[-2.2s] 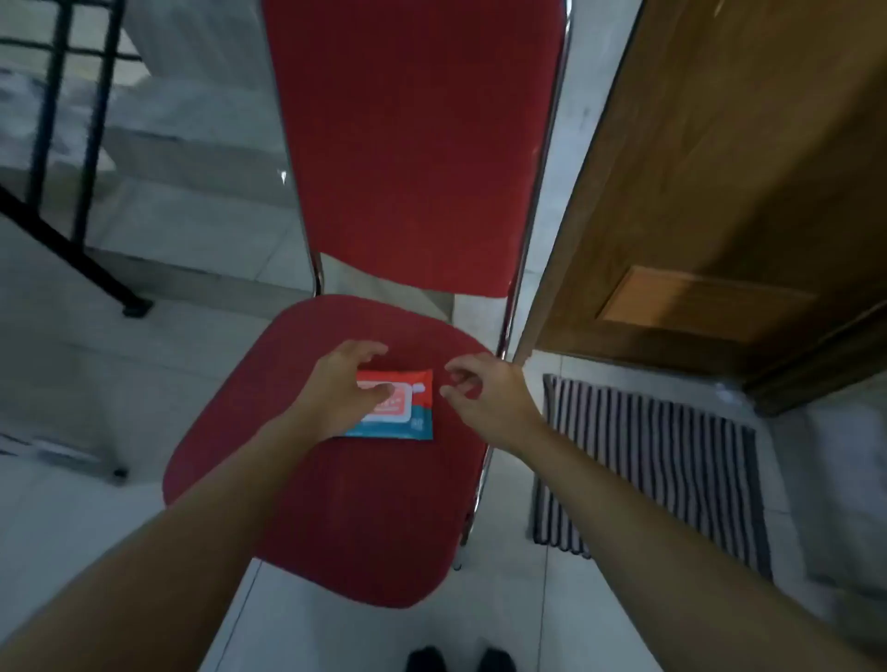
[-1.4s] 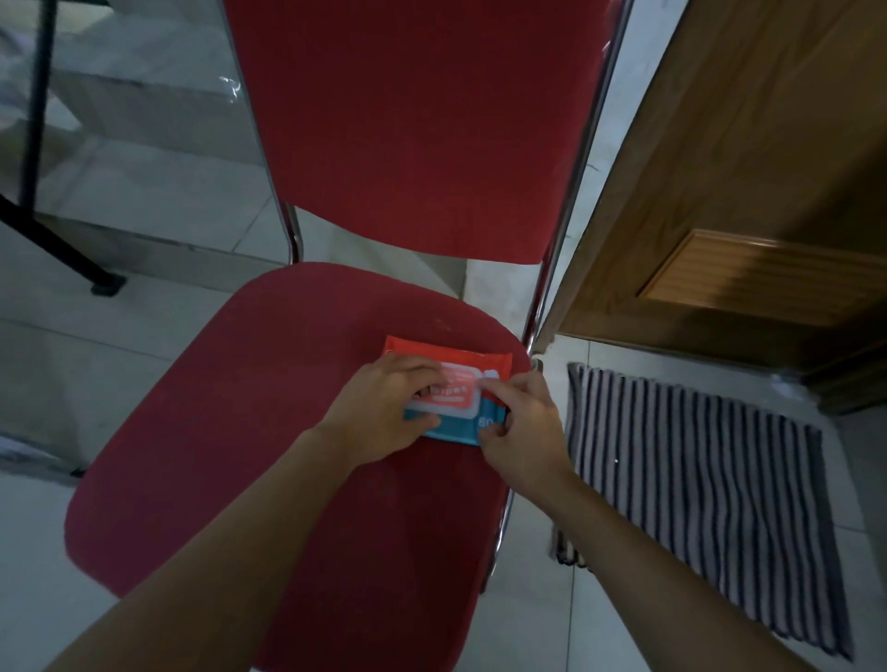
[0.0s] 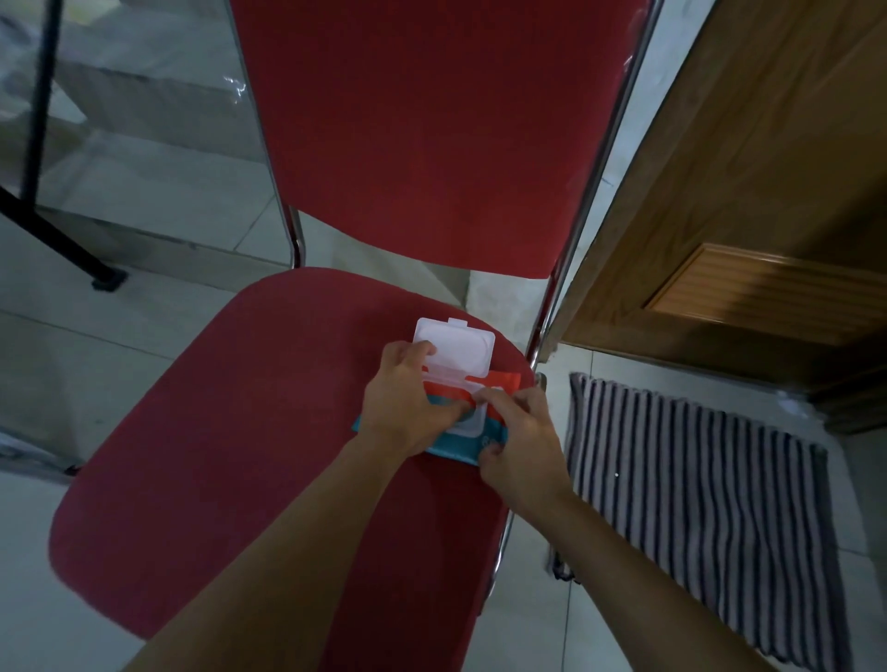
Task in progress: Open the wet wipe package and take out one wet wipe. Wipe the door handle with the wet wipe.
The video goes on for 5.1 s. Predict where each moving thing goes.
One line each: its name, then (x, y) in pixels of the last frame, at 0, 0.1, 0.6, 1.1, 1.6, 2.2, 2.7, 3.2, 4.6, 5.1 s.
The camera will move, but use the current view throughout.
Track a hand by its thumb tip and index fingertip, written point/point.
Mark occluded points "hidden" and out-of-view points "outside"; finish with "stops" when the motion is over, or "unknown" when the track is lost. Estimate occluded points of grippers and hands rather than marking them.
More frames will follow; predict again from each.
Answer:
white wet wipe: hidden hidden hidden hidden (445, 383) (450, 354) (525, 391) (492, 420) hidden hidden
left hand: (473, 403)/(436, 340) (462, 400)/(434, 343) (405, 380)/(420, 349) (407, 380)/(421, 342) (408, 375)/(420, 342) (408, 380)/(424, 346) (423, 382)/(392, 330) (450, 418)/(388, 319) unknown
right hand: (492, 444)/(474, 387) (492, 443)/(475, 388) (441, 397)/(440, 394) (447, 381)/(443, 389) (445, 379)/(444, 357) (472, 352)/(459, 354) (521, 391)/(519, 373) (496, 431)/(464, 361) unknown

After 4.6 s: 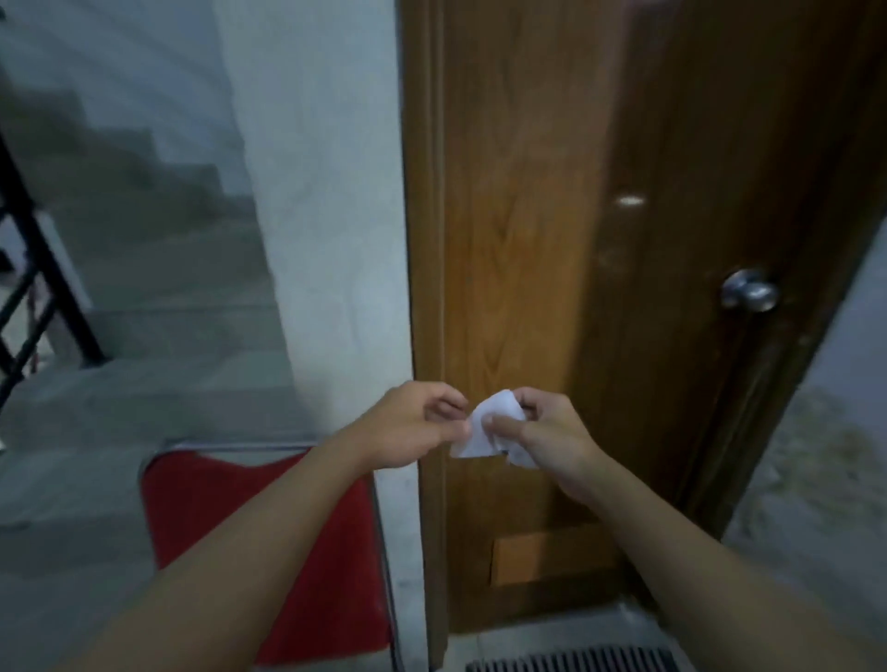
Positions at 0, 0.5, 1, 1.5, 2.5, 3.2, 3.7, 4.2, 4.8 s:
white wet wipe: (493, 428) (750, 273) (777, 255) (805, 244) (783, 282) (776, 286) (767, 281) (770, 313) (761, 316)
left hand: (474, 426)/(475, 406) (744, 257)/(730, 279) (770, 231)/(763, 228) (812, 250)/(799, 246) (774, 296)/(751, 248) (763, 293)/(749, 252) (770, 297)/(750, 253) (767, 302)/(752, 262) (779, 315)/(752, 263)
right hand: (480, 419)/(487, 415) (733, 282)/(758, 273) (857, 254)/(846, 265) (819, 236)/(805, 223) (776, 298)/(785, 270) (768, 286)/(762, 276) (766, 296)/(768, 281) (775, 296)/(779, 282) (758, 309)/(769, 288)

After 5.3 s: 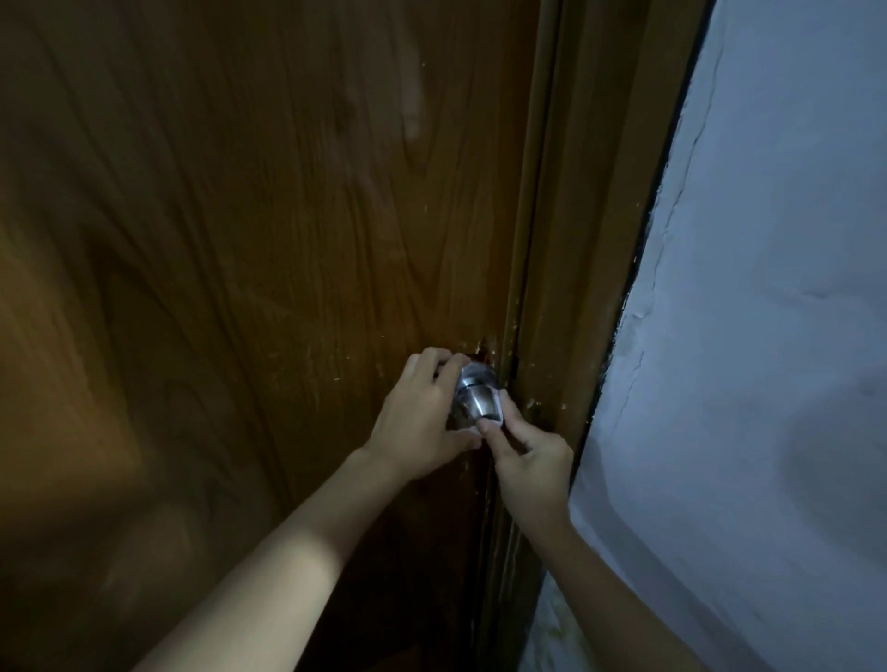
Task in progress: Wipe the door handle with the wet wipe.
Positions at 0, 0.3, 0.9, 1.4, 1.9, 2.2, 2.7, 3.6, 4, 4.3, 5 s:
white wet wipe: (496, 413) (489, 397) (475, 456) (487, 400) (490, 395) (475, 494) (447, 473) (443, 439) (480, 414) (488, 396) (471, 406)
left hand: (487, 428)/(471, 343) (488, 436)/(470, 345) (490, 445)/(473, 346) (490, 448)/(471, 347) (492, 458)/(468, 347) (499, 466)/(459, 366) (455, 479)/(428, 417) (434, 415)/(456, 411) (463, 402)/(470, 393) (485, 415)/(491, 388) (483, 425)/(462, 392)
right hand: (484, 426)/(506, 388) (472, 422)/(491, 374) (486, 434)/(469, 416) (494, 422)/(484, 376) (490, 421)/(484, 375) (484, 465)/(468, 455) (455, 449)/(438, 430) (502, 404)/(500, 389) (504, 414)/(496, 388) (513, 412)/(494, 383) (518, 421)/(500, 385)

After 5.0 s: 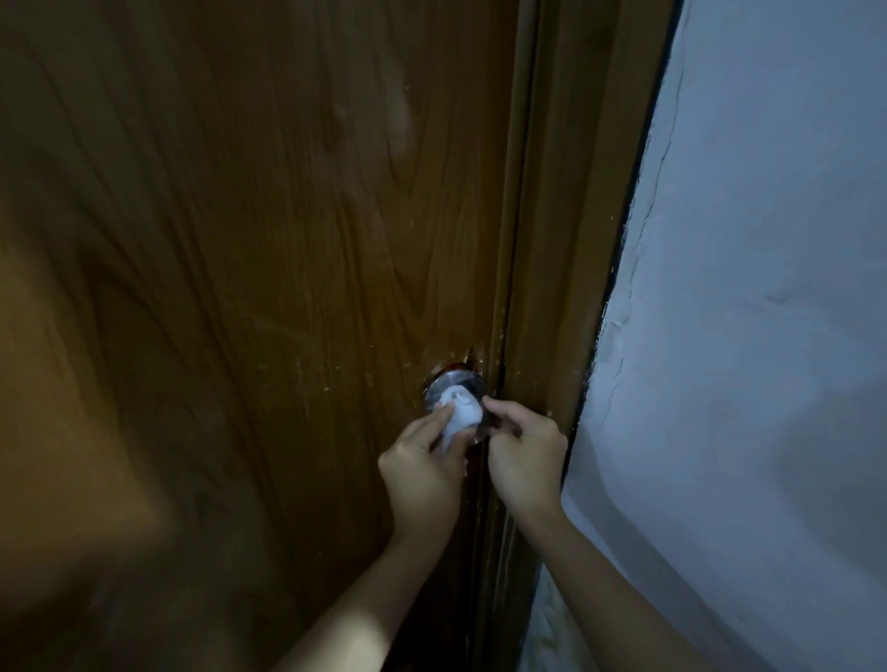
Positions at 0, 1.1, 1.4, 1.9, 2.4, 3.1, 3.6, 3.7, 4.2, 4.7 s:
white wet wipe: (457, 413) (432, 383) (460, 385) (444, 378) (449, 386) (434, 383) (423, 405) (420, 421) (429, 419) (437, 414)
left hand: (469, 431)/(448, 399) (424, 408)/(437, 376) (425, 434)/(456, 392) (406, 424)/(429, 395) (401, 437)/(429, 411) (395, 423)/(421, 391) (395, 458)/(422, 420) (398, 480)/(427, 441) (400, 466)/(432, 436) (381, 471)/(416, 438)
right hand: (503, 427)/(485, 392) (497, 444)/(481, 392) (476, 421)/(475, 390) (433, 425)/(469, 397) stops

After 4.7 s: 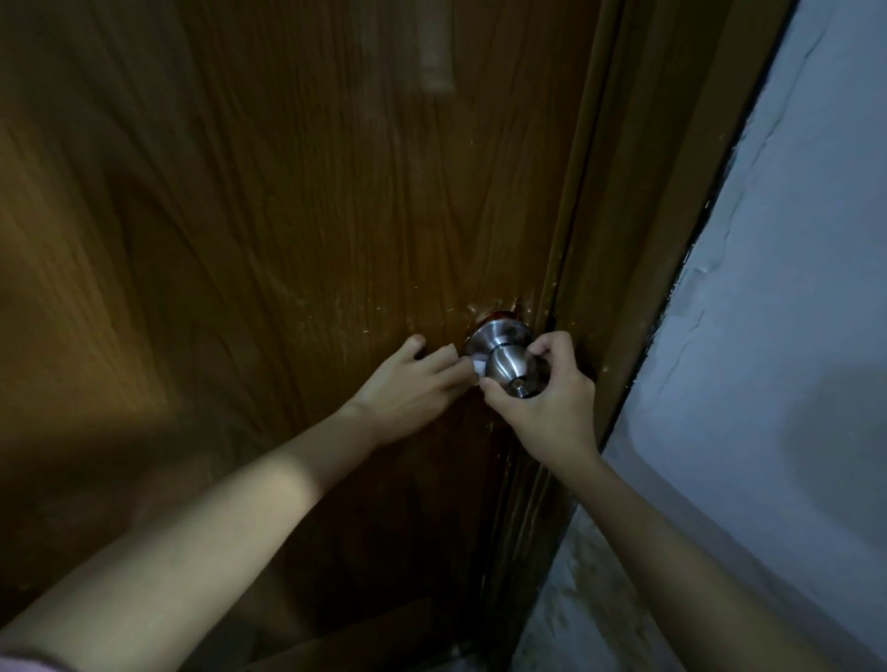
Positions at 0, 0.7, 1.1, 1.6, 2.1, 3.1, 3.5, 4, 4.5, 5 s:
white wet wipe: (477, 366) (475, 348) (490, 334) (510, 329) (539, 338) (518, 331) (512, 331) (512, 331) (527, 345) (533, 353)
left hand: (417, 421)/(454, 389) (418, 370)/(449, 348) (425, 376)/(464, 351) (461, 362)/(490, 333) (545, 340)/(543, 341) (509, 353)/(502, 290) (500, 351)/(499, 292) (507, 361)/(500, 298) (516, 373)/(507, 307) (517, 382)/(507, 309)
right hand: (483, 380)/(525, 351) (484, 383)/(526, 353) (482, 385)/(524, 354) (483, 384)/(523, 352) (546, 329)/(551, 298) (506, 336)/(522, 306) (495, 353)/(511, 312) (500, 360)/(495, 329) (513, 350)/(522, 329) (511, 356)/(509, 339)

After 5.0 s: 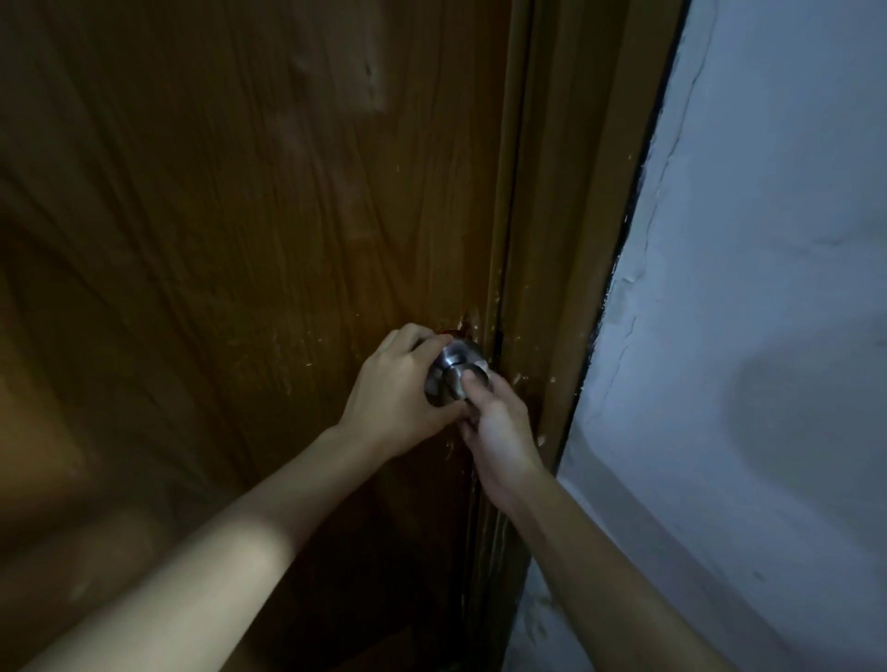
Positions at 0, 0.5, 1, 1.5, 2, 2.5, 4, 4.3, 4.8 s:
white wet wipe: (484, 369) (481, 343) (420, 392) (483, 366) (463, 346) (427, 382) (481, 413) (483, 412) (470, 370)
left hand: (470, 399)/(454, 327) (448, 383)/(455, 326) (418, 399)/(414, 316) (418, 414)/(422, 337) (426, 400)/(432, 330) (406, 377)/(415, 325) (440, 406)/(445, 359) (446, 398)/(439, 355) (443, 404)/(436, 351)
right hand: (461, 374)/(459, 356) (440, 360)/(478, 322) (445, 364)/(433, 364) (454, 379)/(476, 356) (443, 400)/(459, 347) (447, 416)/(431, 400) (475, 370)/(448, 377) (481, 373)/(450, 387) (469, 379)/(456, 358)

